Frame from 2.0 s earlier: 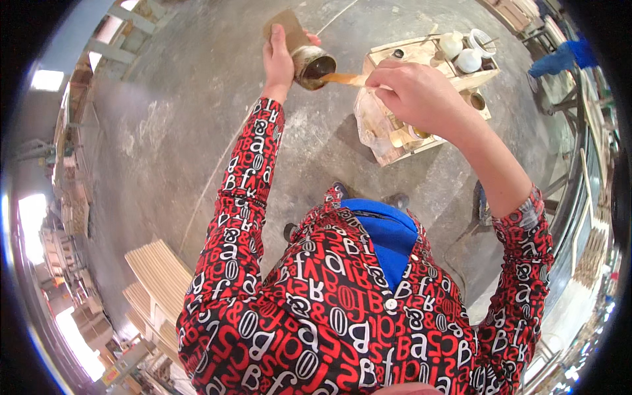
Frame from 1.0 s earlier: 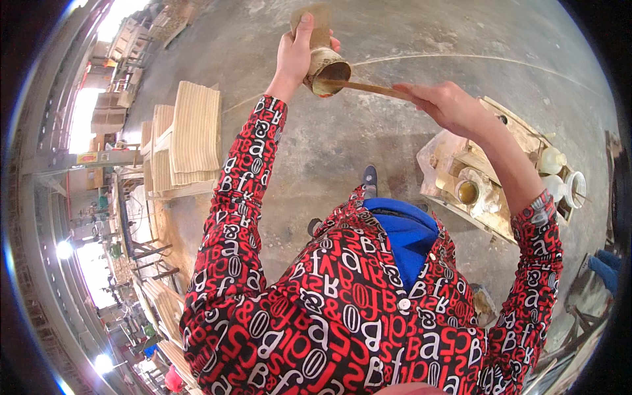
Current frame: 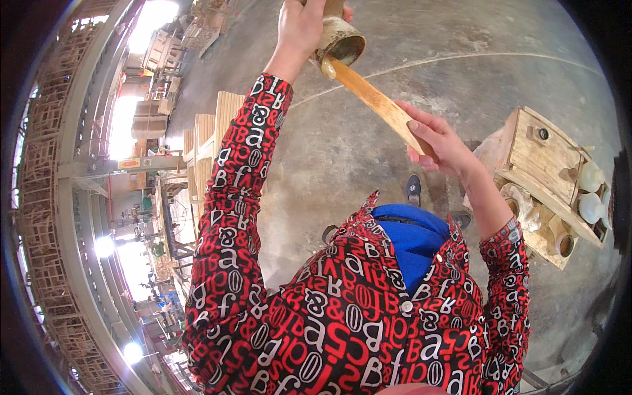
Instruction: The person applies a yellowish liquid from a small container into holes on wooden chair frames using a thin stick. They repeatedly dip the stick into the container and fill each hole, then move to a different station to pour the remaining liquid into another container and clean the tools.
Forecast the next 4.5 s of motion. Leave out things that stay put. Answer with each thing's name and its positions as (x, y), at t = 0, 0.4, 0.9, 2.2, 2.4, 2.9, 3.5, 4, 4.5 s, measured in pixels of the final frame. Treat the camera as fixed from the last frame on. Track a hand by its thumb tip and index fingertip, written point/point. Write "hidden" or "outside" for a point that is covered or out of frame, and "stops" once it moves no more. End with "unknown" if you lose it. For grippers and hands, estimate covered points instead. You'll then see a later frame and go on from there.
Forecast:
metal glue can on a flat wooden base: (340, 42) (353, 35) (376, 48) (368, 198) (378, 186) (378, 185) (401, 153) (418, 131) (414, 109)
flat wooden stirring stick: (382, 104) (385, 107) (404, 114) (512, 202) (515, 205) (526, 202) (527, 186) (438, 133) (426, 125)
left hand: outside/(343, 5) outside (304, 9)/(358, 8) (337, 193)/(351, 193) (346, 181)/(361, 180) (348, 177)/(364, 178) (371, 133)/(391, 135) (405, 87)/(426, 106) (405, 60)/(422, 81)
right hand: (413, 123)/(397, 106) (418, 129)/(399, 112) (434, 140)/(416, 123) (521, 223)/(523, 215) (525, 225)/(527, 221) (537, 213)/(541, 214) (536, 200)/(537, 196) (460, 166)/(454, 155) (458, 161)/(451, 147)

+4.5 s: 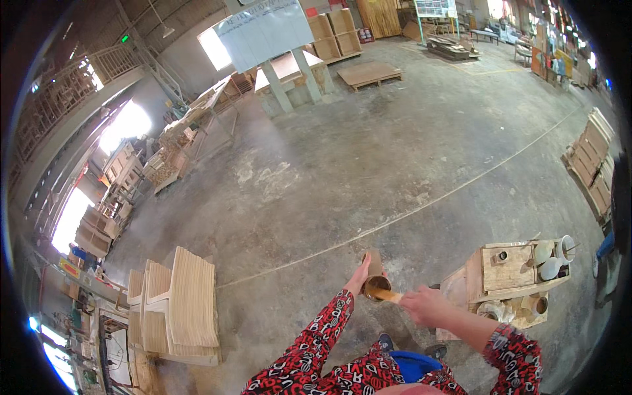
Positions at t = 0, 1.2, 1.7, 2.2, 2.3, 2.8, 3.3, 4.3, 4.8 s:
metal glue can on a flat wooden base: (376, 286) (368, 266) (365, 273) (370, 257) (368, 252) (361, 214) (371, 217) (406, 215) (404, 193)
flat wooden stirring stick: (389, 295) (396, 278) (379, 282) (400, 275) (401, 274) (399, 252) (406, 249) (397, 263) (390, 257)
left hand: (368, 252)/(381, 265) (373, 230)/(376, 246) (381, 238)/(375, 252) (352, 217)/(372, 226) (340, 213)/(366, 219) (309, 183)/(353, 176) (325, 186)/(363, 178) (367, 187)/(402, 166) (324, 182)/(378, 156)
right hand: (414, 311)/(408, 304) (411, 298)/(413, 296) (396, 292)/(400, 292) (423, 276)/(419, 276) (425, 277)/(419, 277) (426, 271)/(421, 265) (435, 269)/(432, 265) (417, 286)/(402, 272) (404, 286)/(386, 273)

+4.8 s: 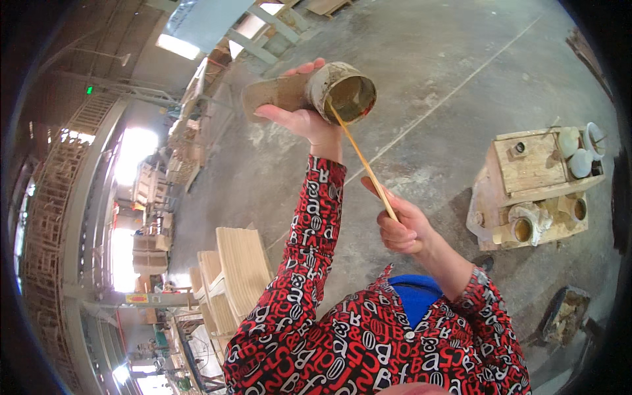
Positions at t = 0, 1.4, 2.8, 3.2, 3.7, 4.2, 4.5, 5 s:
metal glue can on a flat wooden base: (340, 93) (358, 274) (395, 226) (513, 213) (540, 190) (532, 202) (545, 211) (537, 220)
flat wooden stirring stick: (363, 163) (496, 222) (532, 245) (582, 264) (596, 249) (575, 227) (545, 192) (540, 209)
left hand: (252, 114)/(295, 71) (338, 285)/(354, 278) (371, 208)/(382, 204) (462, 200)/(468, 202) (489, 185)/(492, 182) (477, 201)/(489, 195) (484, 204)/(498, 198) (477, 203)/(485, 201)
right hand: (391, 193)/(365, 182) (511, 229)/(512, 226) (542, 273)/(540, 256) (586, 302)/(581, 286) (597, 292)/(593, 274) (589, 271)/(582, 255) (574, 241)/(567, 227) (565, 263)/(560, 247)

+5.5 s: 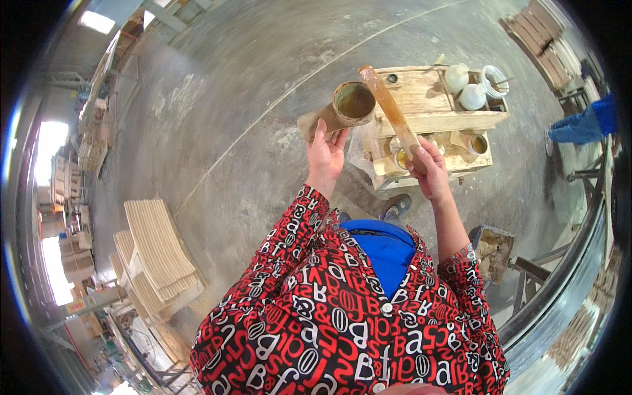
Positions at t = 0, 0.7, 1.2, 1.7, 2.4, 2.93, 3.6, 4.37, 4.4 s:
metal glue can on a flat wooden base: (351, 105) (355, 126) (414, 100) stops
flat wooden stirring stick: (392, 114) (473, 164) (521, 106) (497, 69) stops
white rag: (453, 145) (453, 145) (453, 145) (453, 145) (453, 145) (442, 138) (498, 152) (542, 138) (541, 139)
left hand: (319, 120)/(325, 116) (327, 137)/(332, 132) (385, 117)/(388, 121) (347, 158)/(345, 160) (356, 188)/(339, 177) (371, 165)/(365, 165) (454, 165)/(454, 166) (481, 136)/(476, 130) (477, 142)/(472, 134)
right hand: (416, 151)/(409, 141) (476, 198)/(475, 188) (535, 123)/(533, 118) (534, 98)/(530, 95) (450, 173)/(451, 175) (442, 145)/(444, 145) (489, 164)/(487, 160) (495, 140)/(489, 136) (496, 139)/(490, 137)

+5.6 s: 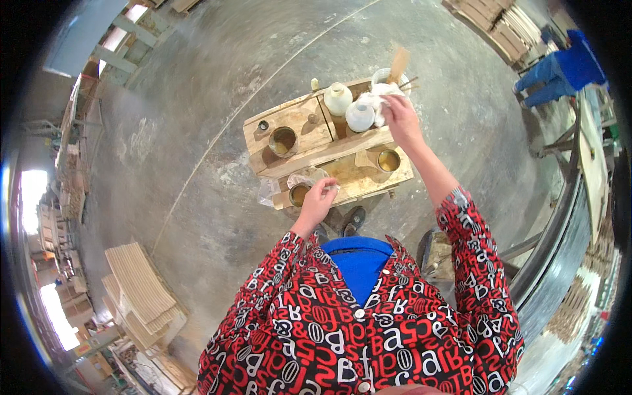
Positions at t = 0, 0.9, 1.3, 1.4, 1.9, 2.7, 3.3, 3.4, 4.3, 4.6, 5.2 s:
white rag: (383, 101) (428, 143) (471, 127) (462, 107) (446, 95) (459, 140) (402, 122) (400, 125) (326, 105) (323, 85) (388, 90)
translucent white plastic bottle: (359, 116) (388, 153) (403, 130) (388, 117) (376, 108) (348, 94) (310, 134) (304, 147) (338, 180) stops
plastic bottle of yellowish liquid: (338, 100) (338, 100) (338, 100) (338, 100) (338, 100) (338, 100) (338, 100) (338, 100) (330, 117) (326, 109) (370, 104)
left hand: (337, 191)/(336, 180) (337, 135)/(373, 141) (366, 146)/(340, 109) (341, 125)/(337, 104) (319, 129)/(308, 86) (362, 109)/(329, 75) (306, 144)/(315, 133) (309, 165)/(317, 149) (333, 202)/(316, 182) (293, 170)/(271, 144) (373, 123)/(366, 80)
right hand: (382, 109)/(380, 98) (427, 147)/(432, 121) (470, 111)/(455, 103) (470, 95)/(461, 85) (449, 67)/(433, 67) (470, 127)/(453, 119) (417, 112)/(405, 103) (415, 119)/(406, 110) (326, 105)/(334, 89) (318, 96)/(322, 76) (394, 80)/(399, 74)

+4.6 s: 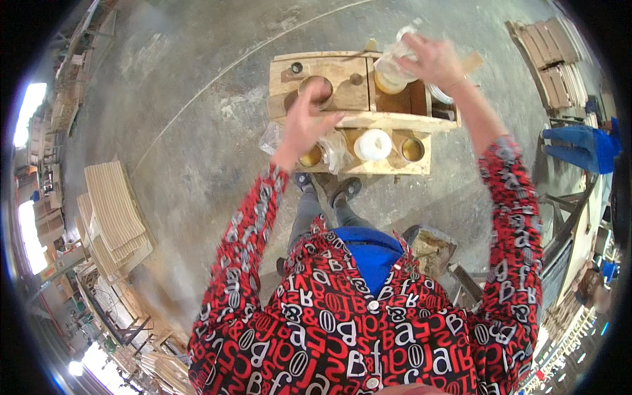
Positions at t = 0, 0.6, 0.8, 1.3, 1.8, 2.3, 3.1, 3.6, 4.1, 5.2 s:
white rag: (403, 49) (466, 84) (462, 112) (467, 173) (367, 199) (311, 113) (251, 103) (251, 103) hidden hidden
plastic bottle of yellowish liquid: (393, 72) (441, 87) (432, 86) (384, 79) (403, 75) (403, 75) (403, 75) hidden hidden hidden
plywood cabinet door: hidden hidden hidden (372, 172) (372, 172) (372, 172) (372, 172) (304, 134) (294, 184) (244, 212)
left hand: (343, 118)/(327, 83) (439, 106)/(453, 66) (431, 102)/(443, 66) (398, 109)/(395, 71) (366, 197)/(357, 193) (320, 102)/(300, 94) (354, 162)/(342, 158) (384, 158)/(385, 162) (350, 255)/(351, 240) (242, 298)/(240, 292)
right hand: (396, 57)/(405, 41) (478, 79)/(478, 75) (481, 102)/(464, 97) (486, 167)/(471, 151) (389, 197)/(390, 191) (388, 225)/(387, 224) (397, 172)/(402, 157) (399, 124)/(412, 102) (372, 121)/(376, 125) (361, 87)/(364, 82)

